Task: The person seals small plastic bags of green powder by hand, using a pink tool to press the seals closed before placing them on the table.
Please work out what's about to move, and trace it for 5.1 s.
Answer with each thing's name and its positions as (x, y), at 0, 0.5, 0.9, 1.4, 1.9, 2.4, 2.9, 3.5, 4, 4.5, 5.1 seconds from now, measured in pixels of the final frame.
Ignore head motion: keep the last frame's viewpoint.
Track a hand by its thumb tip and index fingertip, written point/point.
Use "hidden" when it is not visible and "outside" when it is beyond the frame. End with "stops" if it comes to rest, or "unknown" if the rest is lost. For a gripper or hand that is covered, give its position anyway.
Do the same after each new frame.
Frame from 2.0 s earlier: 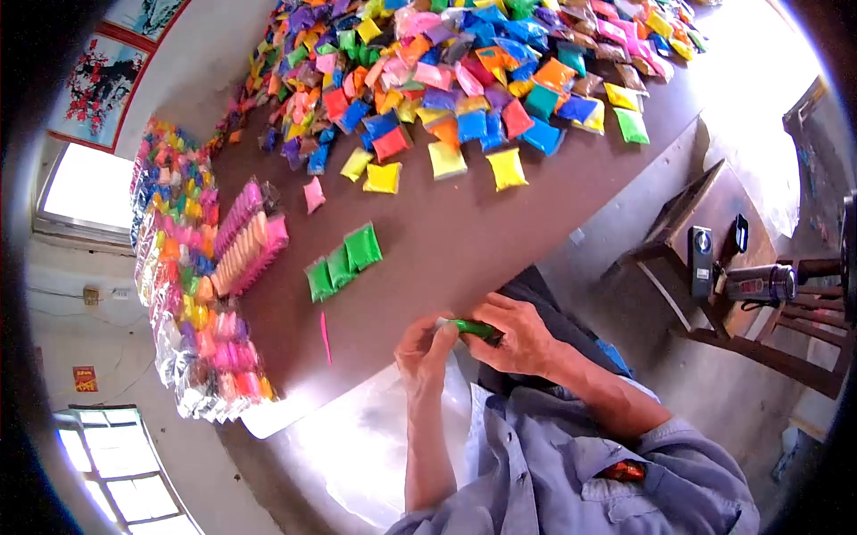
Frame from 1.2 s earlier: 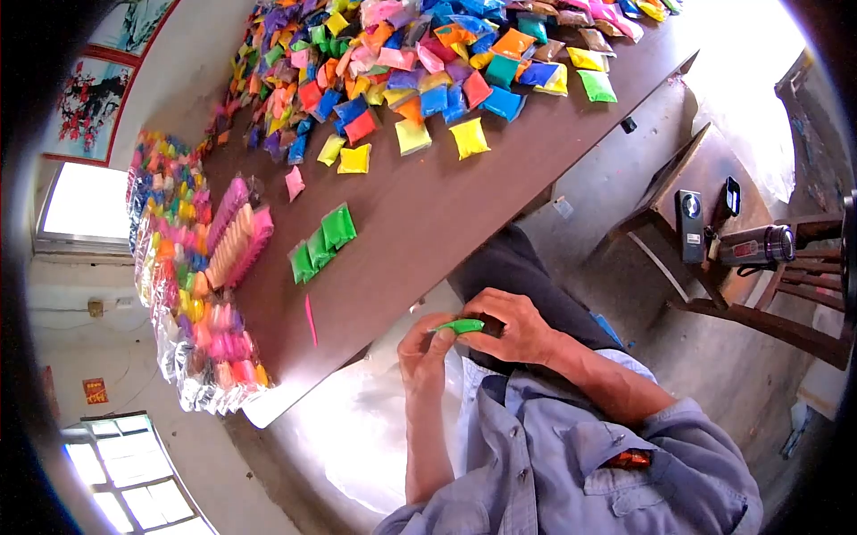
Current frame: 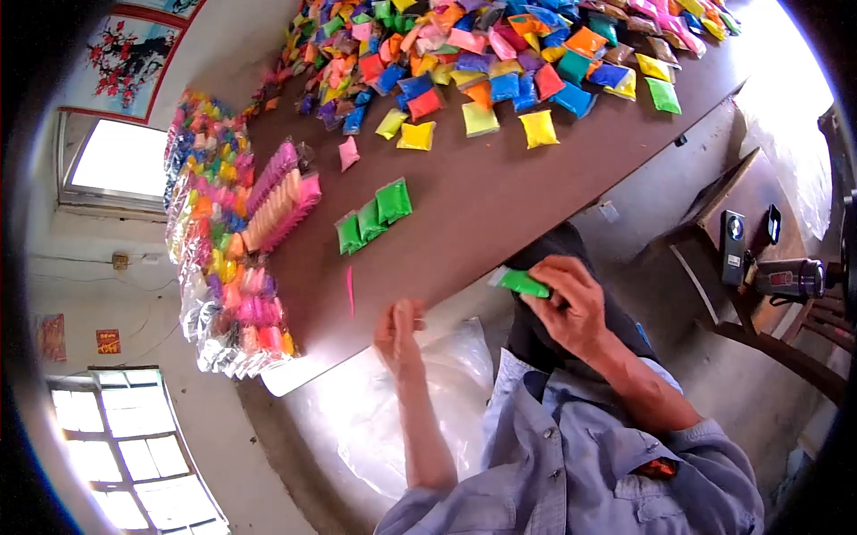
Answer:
small bag of green powder: (521, 282) (507, 239) (508, 243) (505, 241) (508, 242) (507, 242) (507, 241) (508, 241) (510, 241) (511, 236) (518, 239)
pink plastic knife tool: (351, 290) (348, 283) (348, 288) (516, 263) (513, 255) (497, 248) (500, 252) (505, 256) (490, 252) (508, 252) (517, 250)
left hand: (403, 302)/(411, 301) (345, 290)/(342, 289) (348, 295)/(344, 293) (511, 278)/(513, 268) (505, 270)/(506, 267) (495, 264)/(495, 262) (498, 269)/(499, 267) (500, 270)/(500, 267) (485, 265)/(486, 261) (499, 264)/(499, 262) (511, 264)/(512, 261)
right hand: (527, 293)/(533, 275) (521, 256)/(515, 236) (526, 261)/(524, 242) (524, 262)/(528, 246) (527, 263)/(529, 248) (523, 265)/(525, 250) (524, 267)/(526, 251) (524, 267)/(525, 252) (524, 265)/(528, 251) (526, 259)/(533, 242) (526, 256)/(534, 241)

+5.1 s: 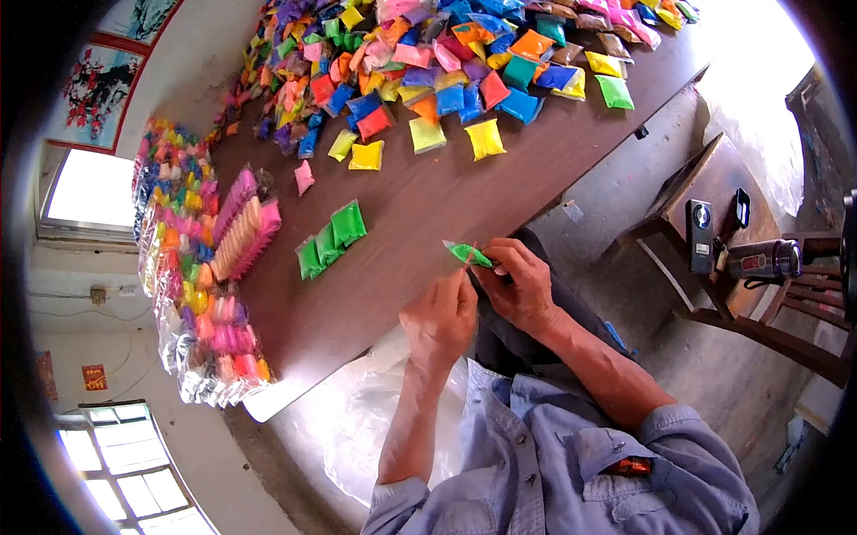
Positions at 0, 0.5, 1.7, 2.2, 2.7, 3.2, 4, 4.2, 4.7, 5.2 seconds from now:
small bag of green powder: (469, 254) (463, 255) (467, 252) (465, 256) (467, 253) (465, 254) (462, 269) (457, 269) (428, 291) (400, 272)
pink plastic knife tool: (466, 266) (469, 267) (429, 261) (449, 251) (442, 255) (442, 251) (310, 326) (303, 329) (301, 337) (301, 337)
left hand: (463, 279)/(463, 277) (460, 277)/(458, 277) (425, 274)/(428, 276) (439, 261)/(436, 263) (437, 263)/(430, 267) (441, 263)/(436, 267) (310, 333)/(309, 335) (304, 333)/(299, 332) (403, 290)/(410, 282) (378, 259)/(391, 257)
right hand: (478, 269)/(484, 254) (477, 271)/(481, 252) (484, 270)/(483, 257) (482, 280)/(474, 272) (486, 275)/(476, 265) (483, 273)/(484, 259) (476, 266)/(475, 259) (475, 265)/(470, 261) (442, 295)/(441, 290) (399, 260)/(405, 254)

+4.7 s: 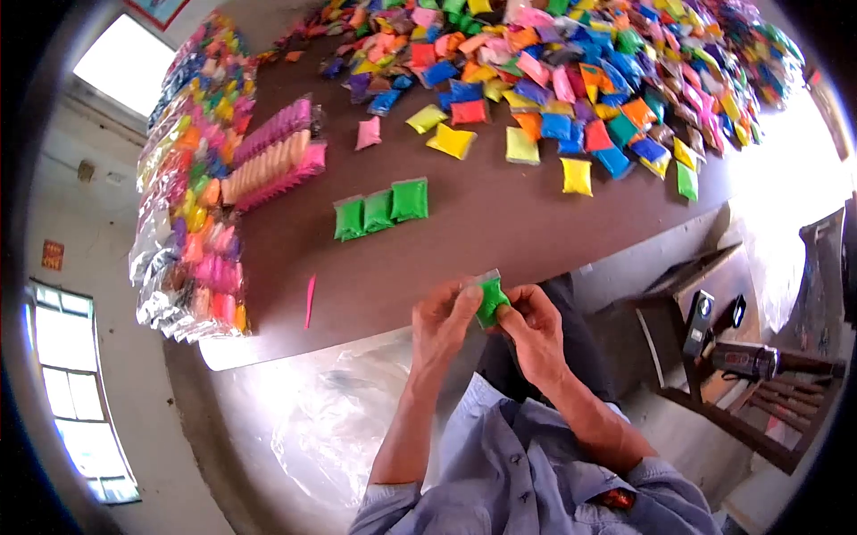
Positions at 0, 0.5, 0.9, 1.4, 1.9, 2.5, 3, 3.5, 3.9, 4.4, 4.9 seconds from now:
small bag of green powder: (489, 298) (471, 270) (497, 218) (508, 212) (504, 210) (494, 215) (488, 221) (491, 226) (492, 225) (495, 216) (498, 217)
left hand: (468, 290)/(470, 283) (456, 249)/(465, 252) (483, 207)/(481, 213) (499, 200)/(498, 206) (495, 196)/(492, 214) (489, 205)/(490, 214) (482, 207)/(483, 218) (481, 209)/(479, 226) (488, 213)/(484, 218) (489, 216)/(484, 227) (493, 218)/(489, 228)
right hand: (501, 307)/(500, 301) (476, 258)/(480, 255) (501, 210)/(507, 214) (525, 201)/(525, 204) (512, 207)/(518, 207) (507, 213)/(510, 210) (508, 215)/(511, 211) (507, 218)/(511, 212) (508, 218)/(511, 210) (511, 214)/(514, 208) (513, 211)/(517, 215)

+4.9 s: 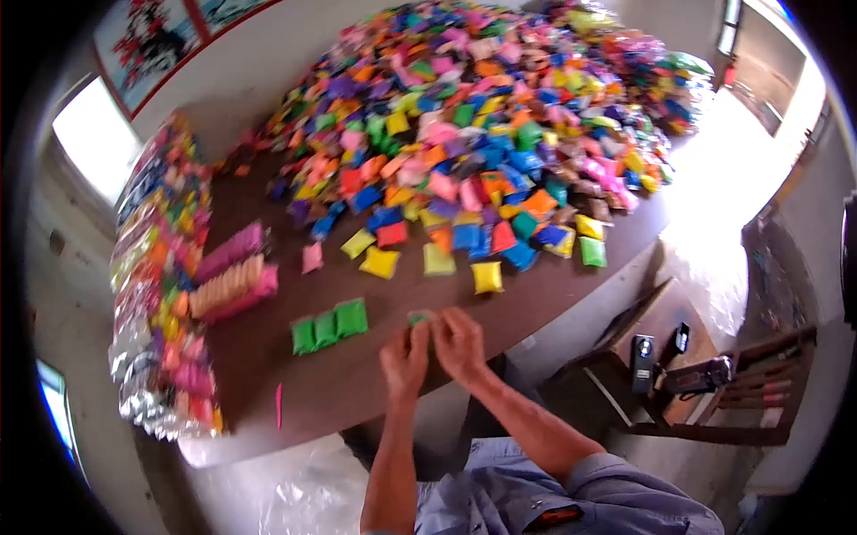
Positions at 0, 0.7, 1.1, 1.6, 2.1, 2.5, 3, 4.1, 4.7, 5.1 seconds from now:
small bag of green powder: (422, 325) (423, 338) (421, 327) (417, 324) (419, 319) (426, 314) (429, 312) (423, 327) (424, 338) (426, 343)

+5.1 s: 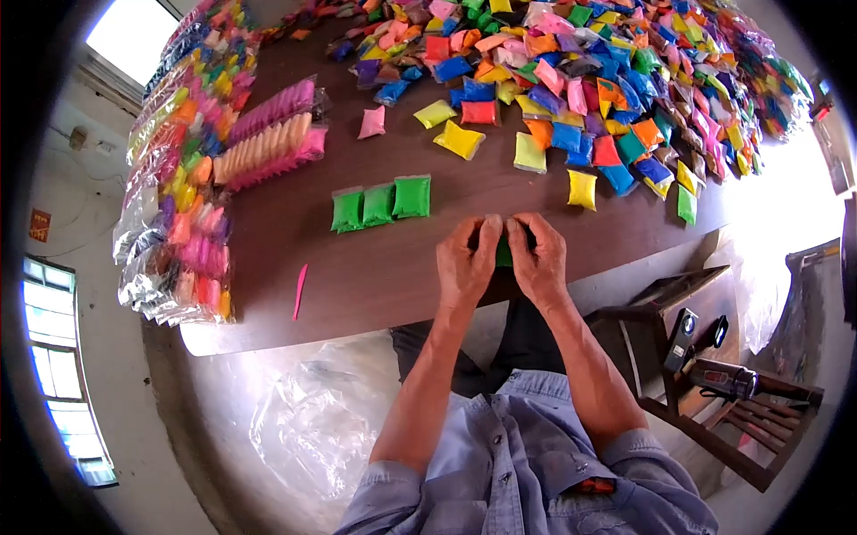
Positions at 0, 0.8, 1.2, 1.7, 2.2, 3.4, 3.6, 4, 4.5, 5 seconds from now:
small bag of green powder: (503, 247) (499, 244) (505, 233) (504, 225) (503, 219) (514, 211) (513, 212) (505, 221) (497, 231) (496, 245)
left hand: (492, 219)/(489, 223) (491, 220)/(487, 227) (494, 220)/(491, 228) (497, 220)/(491, 236) (494, 221)/(489, 228) (499, 226)/(498, 222) (496, 226)/(495, 220) (493, 225)/(493, 220) (481, 228)/(478, 231) (475, 227)/(476, 220)

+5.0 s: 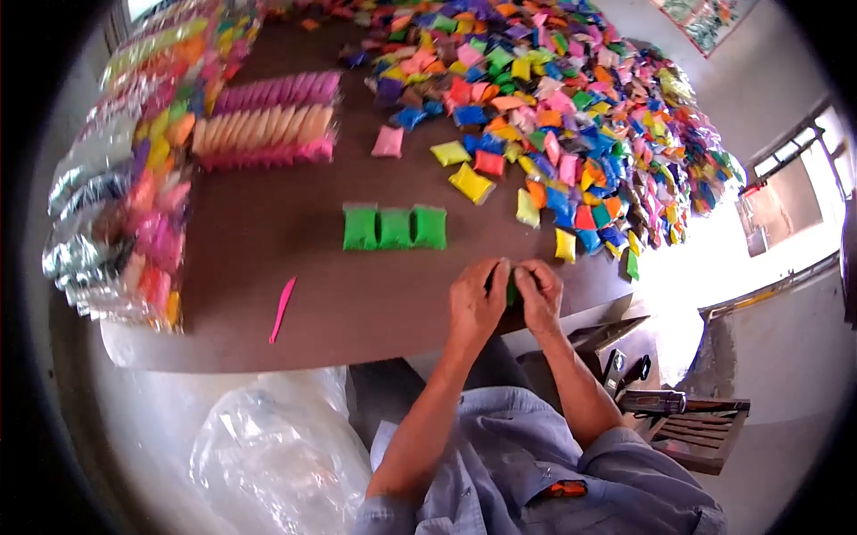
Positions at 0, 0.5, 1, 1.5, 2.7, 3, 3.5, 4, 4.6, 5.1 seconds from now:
small bag of green powder: (512, 284) (509, 288) (500, 283) hidden (515, 266) (523, 265) (514, 268) (511, 279) stops
left hand: (506, 266)/(503, 260) (514, 271)/(506, 269) (497, 263)/(487, 270) (506, 271)/(499, 270) (508, 273)/(498, 275) (518, 275)/(505, 277) (510, 272)/(501, 278) (511, 268)/(505, 269) (499, 269)/(494, 272) (513, 272)/(503, 278)
right hand: (520, 271)/(517, 269) (515, 274)/(511, 268) (521, 270)/(516, 266) (516, 267)/(513, 265) (532, 265)/(530, 260) (534, 265)/(534, 261) (527, 270)/(526, 264) stops

